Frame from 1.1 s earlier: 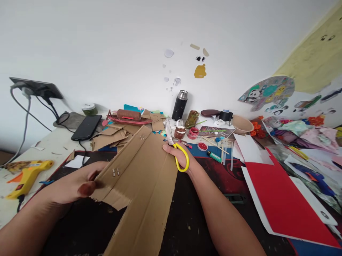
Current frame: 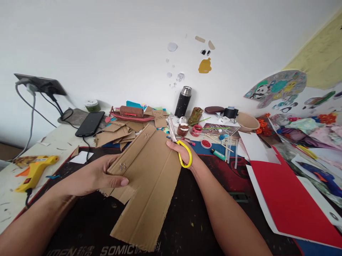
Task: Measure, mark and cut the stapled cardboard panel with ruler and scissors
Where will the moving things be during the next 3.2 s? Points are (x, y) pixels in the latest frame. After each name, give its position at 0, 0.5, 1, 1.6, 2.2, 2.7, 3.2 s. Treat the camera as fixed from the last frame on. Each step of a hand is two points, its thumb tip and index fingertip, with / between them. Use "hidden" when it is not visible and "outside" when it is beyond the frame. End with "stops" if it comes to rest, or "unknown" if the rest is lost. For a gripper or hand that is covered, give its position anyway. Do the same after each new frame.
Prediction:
stapled brown cardboard panel: (149, 178) (118, 135) (94, 116) (135, 134) (138, 128) (119, 113) (86, 101)
scissors with yellow and red handles: (179, 144) (187, 137) (153, 166) (161, 163) (167, 160) (161, 161) (149, 171)
left hand: (130, 183)/(140, 167) (98, 138)/(96, 133) (82, 126)/(84, 120) (119, 139)/(125, 132) (131, 142)/(143, 141) (117, 133)/(126, 131) (91, 123)/(102, 124)
right hand: (166, 142)/(167, 145) (182, 127)/(175, 134) (139, 166)/(140, 169) (143, 158)/(147, 161) (148, 152)/(157, 164) (146, 154)/(143, 157) (133, 178)/(133, 170)

